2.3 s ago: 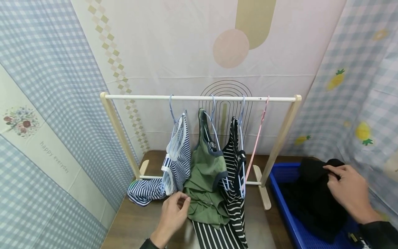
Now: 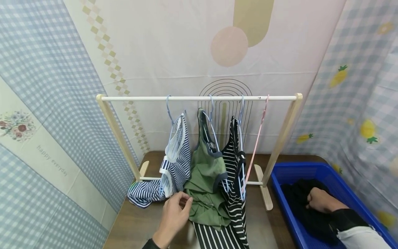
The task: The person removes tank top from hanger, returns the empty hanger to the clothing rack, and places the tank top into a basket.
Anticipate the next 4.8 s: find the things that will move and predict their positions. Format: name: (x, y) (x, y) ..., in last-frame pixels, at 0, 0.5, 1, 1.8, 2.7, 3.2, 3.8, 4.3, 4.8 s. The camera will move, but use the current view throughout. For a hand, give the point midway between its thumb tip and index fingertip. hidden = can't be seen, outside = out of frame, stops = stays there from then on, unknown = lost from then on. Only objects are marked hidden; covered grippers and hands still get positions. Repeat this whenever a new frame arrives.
black tank top: hidden (305, 210) (308, 214) (314, 212) stops
left hand: (193, 199) (194, 199) (197, 200) (198, 197) (206, 199) (206, 201) (206, 201) (205, 196) (208, 178)

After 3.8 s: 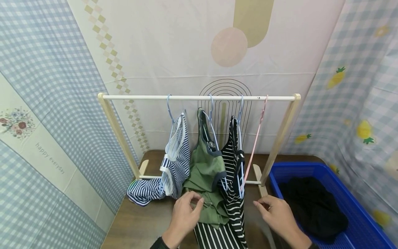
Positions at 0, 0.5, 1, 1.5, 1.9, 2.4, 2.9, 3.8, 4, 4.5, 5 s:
left hand: (205, 199) (205, 194) (207, 177) (218, 162) (230, 149) (241, 139) (244, 138) stops
right hand: (257, 204) (256, 205) (256, 207) (256, 208) (255, 209) stops

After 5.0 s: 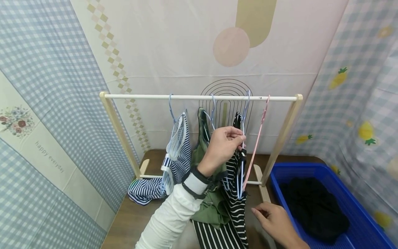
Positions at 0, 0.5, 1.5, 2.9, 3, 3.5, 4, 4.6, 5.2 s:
black and white striped tank top: (234, 197) (234, 198) (234, 210) (235, 233) stops
light blue hanger: (243, 141) (240, 142) (245, 168) (247, 195) (247, 197) (244, 196) (243, 194) stops
left hand: (246, 136) (243, 137) (248, 162) (250, 188) (250, 190) (247, 187) (245, 186) stops
right hand: (254, 211) (255, 211) (256, 211) (255, 213) (255, 213) (254, 212) (253, 210) (245, 202) (244, 209)

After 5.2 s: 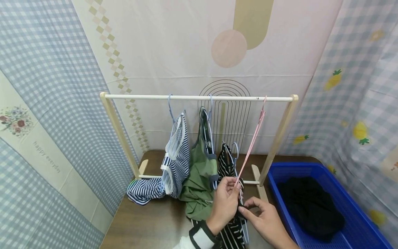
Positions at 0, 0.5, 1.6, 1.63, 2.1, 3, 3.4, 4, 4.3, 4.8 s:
left hand: (241, 182) (239, 181) (237, 181) (237, 181) (237, 184) (237, 188) (238, 189) (237, 190) (237, 192) (238, 194)
right hand: (241, 207) (244, 217) (250, 228) (250, 225) (240, 207) (239, 189) (236, 167) (230, 164) (232, 162) (234, 154)

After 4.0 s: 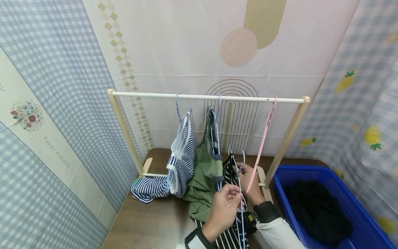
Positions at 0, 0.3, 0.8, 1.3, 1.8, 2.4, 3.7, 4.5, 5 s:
black and white striped tank top: (235, 230) (234, 231) (235, 230) (242, 223) (242, 224) (234, 233) hidden hidden (235, 224)
light blue hanger: (241, 198) (240, 199) (240, 200) (241, 202) (239, 201) (240, 201) (243, 203) (248, 189) (245, 160)
left hand: (243, 193) (243, 194) (243, 196) (244, 200) (243, 201) (243, 200) (247, 203) (253, 185) (249, 156)
right hand: (236, 165) (237, 163) (240, 155) (243, 152) (243, 157) (242, 185) unknown

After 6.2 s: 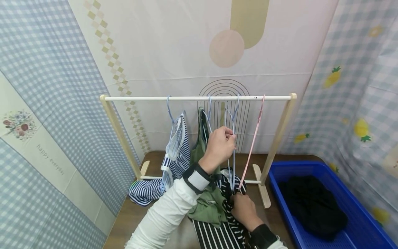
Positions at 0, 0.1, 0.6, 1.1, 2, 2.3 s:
left hand: (236, 134) (236, 134) (236, 135) (236, 136) (205, 171) (202, 179)

